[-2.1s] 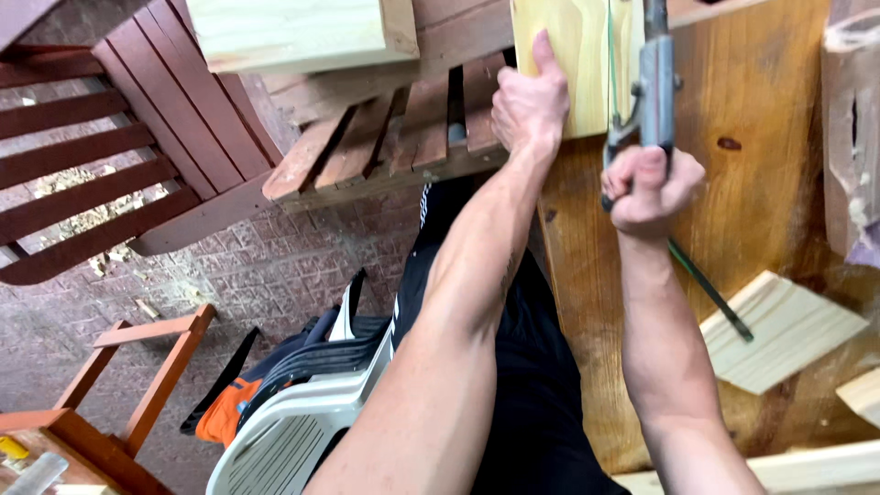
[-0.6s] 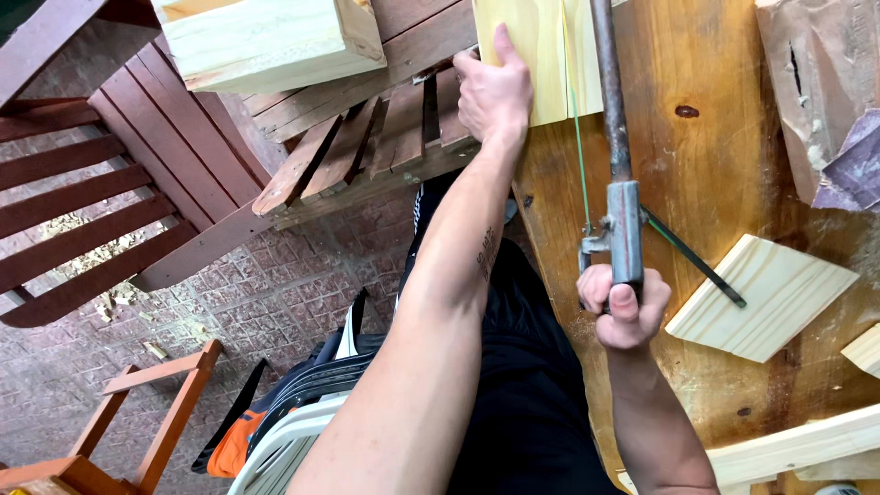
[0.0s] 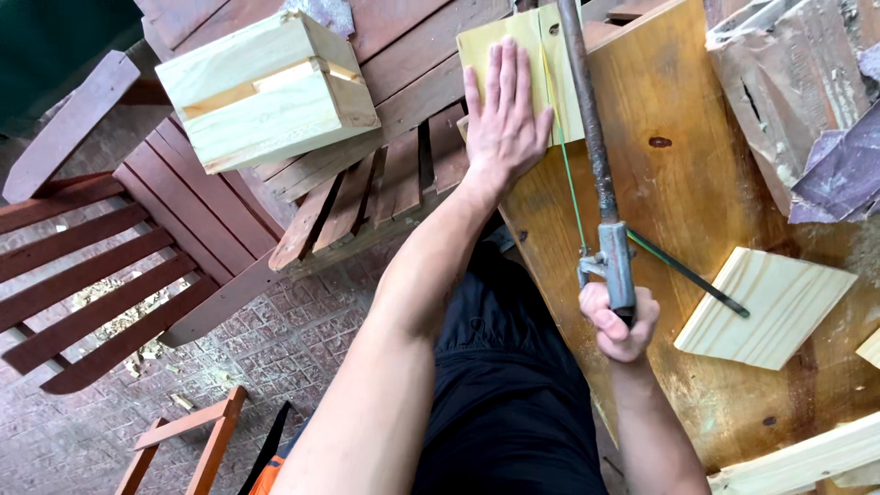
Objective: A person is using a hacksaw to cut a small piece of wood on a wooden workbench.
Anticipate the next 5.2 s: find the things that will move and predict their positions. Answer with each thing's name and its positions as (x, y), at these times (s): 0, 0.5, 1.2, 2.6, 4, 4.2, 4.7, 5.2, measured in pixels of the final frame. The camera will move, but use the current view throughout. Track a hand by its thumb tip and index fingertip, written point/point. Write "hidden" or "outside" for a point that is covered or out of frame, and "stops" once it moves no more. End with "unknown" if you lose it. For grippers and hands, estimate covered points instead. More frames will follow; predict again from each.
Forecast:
metal hacksaw with green-yellow blade: (593, 131) (583, 121) (571, 81) (597, 132) (543, 198) (550, 196) (548, 211) (553, 196)
small square pine board with dark knot: (525, 80) (518, 80) (517, 81) (530, 100) (523, 137) (521, 133) (518, 138) (518, 145)
left hand: (552, 107)/(521, 51) (536, 114)/(515, 60) (539, 117)/(517, 61) (538, 111)/(528, 66) (522, 158)/(522, 100) (526, 160)/(526, 102) (527, 157)/(526, 101) (528, 159)/(523, 108)
right hand: (603, 315)/(602, 325) (613, 297)/(614, 318) (596, 210)/(601, 245) (566, 248)/(552, 266) (483, 293)/(478, 310) (487, 290)/(484, 316) (490, 304)/(485, 328) (504, 289)/(503, 312)

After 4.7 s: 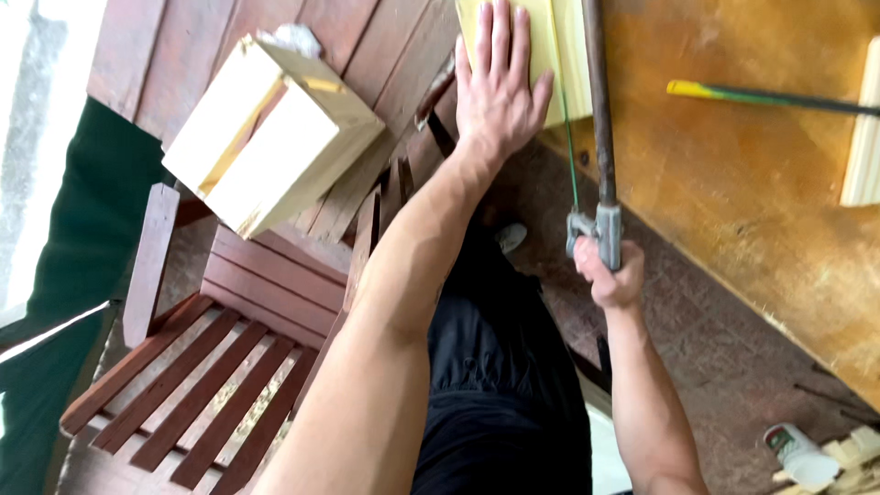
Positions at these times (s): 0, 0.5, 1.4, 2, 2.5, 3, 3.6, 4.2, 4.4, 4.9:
metal hacksaw with green-yellow blade: (602, 117) (603, 92) (600, 130) (607, 103) (599, 106) (605, 89) (603, 128) (599, 104) (596, 105) (618, 110)
left hand: (551, 74)/(522, 11) (553, 73)/(522, 21) (554, 84)/(526, 26) stops
right hand: (582, 251)/(589, 280) (592, 226)/(602, 252) (578, 256)/(591, 285) (581, 229)/(591, 257) (582, 230)/(593, 255) (583, 202)/(592, 233) (574, 262)/(580, 283) (574, 230)/(581, 257) (567, 243)/(579, 269) (573, 241)/(581, 262)

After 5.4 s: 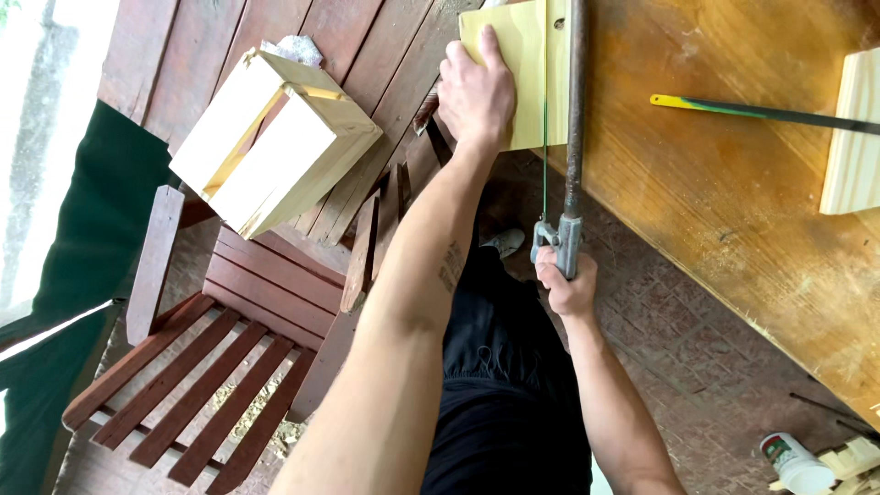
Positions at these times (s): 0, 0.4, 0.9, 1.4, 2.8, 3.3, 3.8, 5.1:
metal hacksaw with green-yellow blade: (575, 131) (578, 105) (576, 123) (600, 61) (584, 119) (584, 77) (586, 120) (593, 83)
right hand: (541, 265)/(546, 286) (552, 240)/(554, 265) (542, 252)/(544, 271) (559, 208)/(558, 228) (546, 251)/(552, 277) (552, 191)/(563, 173) (541, 256)/(545, 267) (538, 221)/(538, 232)

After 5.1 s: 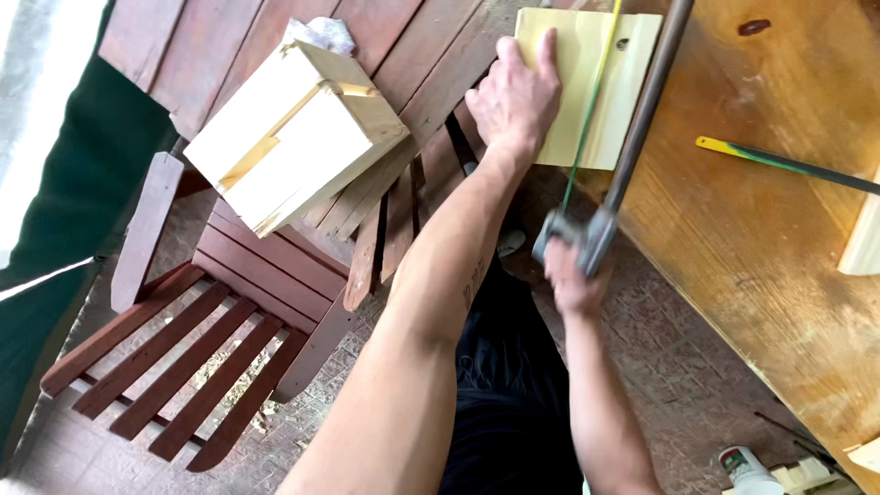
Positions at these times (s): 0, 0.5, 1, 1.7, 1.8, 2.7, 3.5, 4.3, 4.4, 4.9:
metal hacksaw with green-yellow blade: (641, 121) (632, 126) (637, 120) (642, 132) (644, 126) (625, 118) (619, 102) (611, 134) (602, 123) (595, 137)
small square pine board with dark knot: (583, 89) (579, 87) (578, 89) (582, 91) (587, 88) (569, 85) (556, 76) (558, 83) (556, 86) (557, 94)
left hand: (552, 38)/(529, 73) (551, 39)/(528, 73) (553, 42)/(528, 73) (552, 32)/(528, 64) (559, 35)/(531, 66) (548, 30)/(509, 30) (521, 28)/(467, 40) (532, 27)/(481, 40) (531, 32)/(479, 40) (529, 36)/(483, 47)
right hand: (563, 251)/(563, 263) (553, 256)/(552, 277) (554, 251)/(556, 272) (558, 261)/(562, 277) (552, 261)/(557, 277) (565, 247)/(571, 271) (576, 245)/(583, 267) (561, 262)/(567, 285) (558, 251)/(563, 274) (552, 259)/(561, 281)

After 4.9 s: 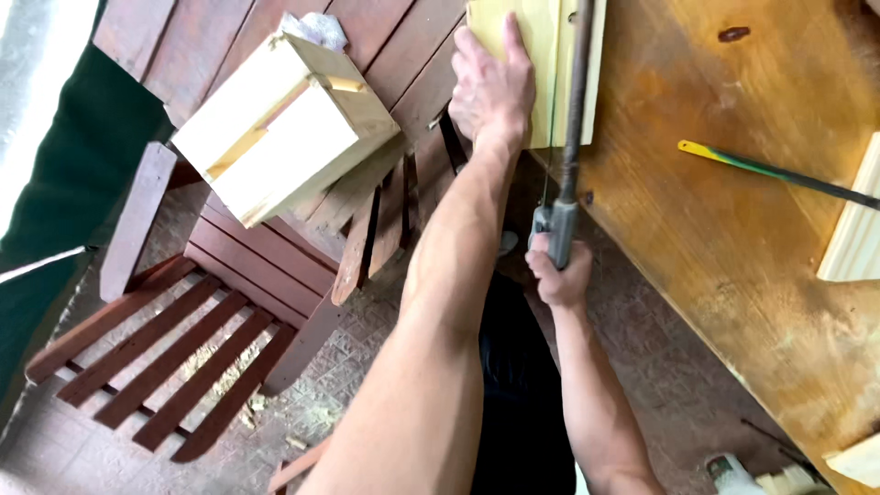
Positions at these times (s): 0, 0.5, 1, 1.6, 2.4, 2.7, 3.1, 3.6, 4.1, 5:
metal hacksaw with green-yellow blade: (575, 117) (597, 104) (587, 99) (592, 108) (585, 100) (572, 57) (614, 34) outside outside outside
small square pine board with dark knot: (536, 71) (538, 64) (528, 54) (535, 55) (526, 57) (534, 47) (534, 46) (540, 31) (552, 15) (563, 24)
left hand: (506, 9)/(462, 20) (505, 13)/(483, 29) (543, 48)/outside (543, 52)/outside (546, 50)/outside (544, 57)/outside (548, 53)/outside (558, 42)/outside (563, 38)/outside (568, 35)/outside
right hand: (530, 240)/(539, 263) (545, 239)/(551, 259) (545, 240)/(552, 264) (533, 243)/(541, 270) (547, 243)/(553, 256) (542, 200)/(547, 229) (583, 140)/(604, 178) (592, 119)/(602, 154) outside/(617, 28) outside

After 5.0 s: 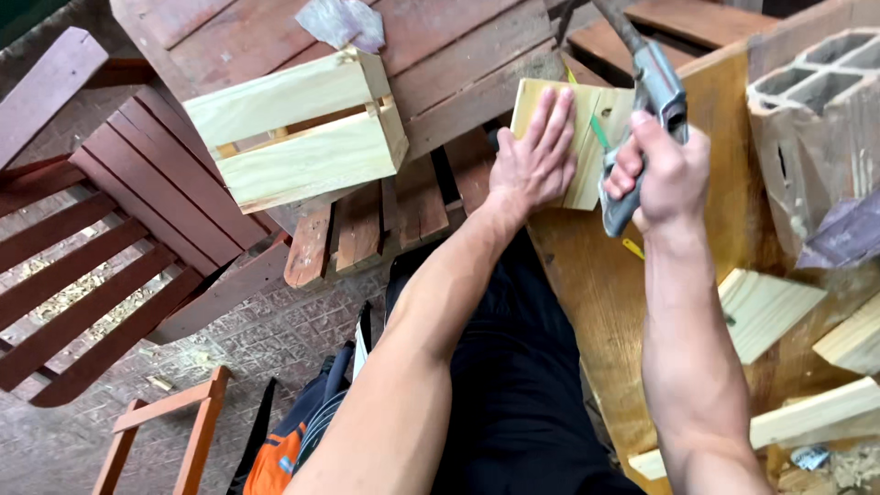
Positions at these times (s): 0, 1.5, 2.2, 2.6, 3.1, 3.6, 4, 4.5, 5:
metal hacksaw with green-yellow blade: (646, 66) (631, 42) (639, 20) (654, 39) (691, 52) (674, 46) (664, 46) (643, 34) (653, 55)
small square pine board with dark knot: (572, 144) (573, 134) (579, 125) (586, 140) (588, 122) stops
left hand: (572, 152)/(574, 104) (583, 143)/(572, 91) (569, 113)/(513, 102) (580, 119)/(532, 132) (577, 112)/(533, 130) (577, 107)/(533, 128) (576, 109)/(531, 127) (578, 111)/(529, 127) (582, 107)/(537, 124)
right hand: (631, 115)/(632, 152) (617, 78)/(621, 111) (631, 57)/(640, 113) (650, 55)/(650, 102) (674, 73)/(668, 123) (657, 63)/(661, 124) (640, 59)/(651, 103) (620, 59)/(630, 93) (621, 74)/(630, 110)

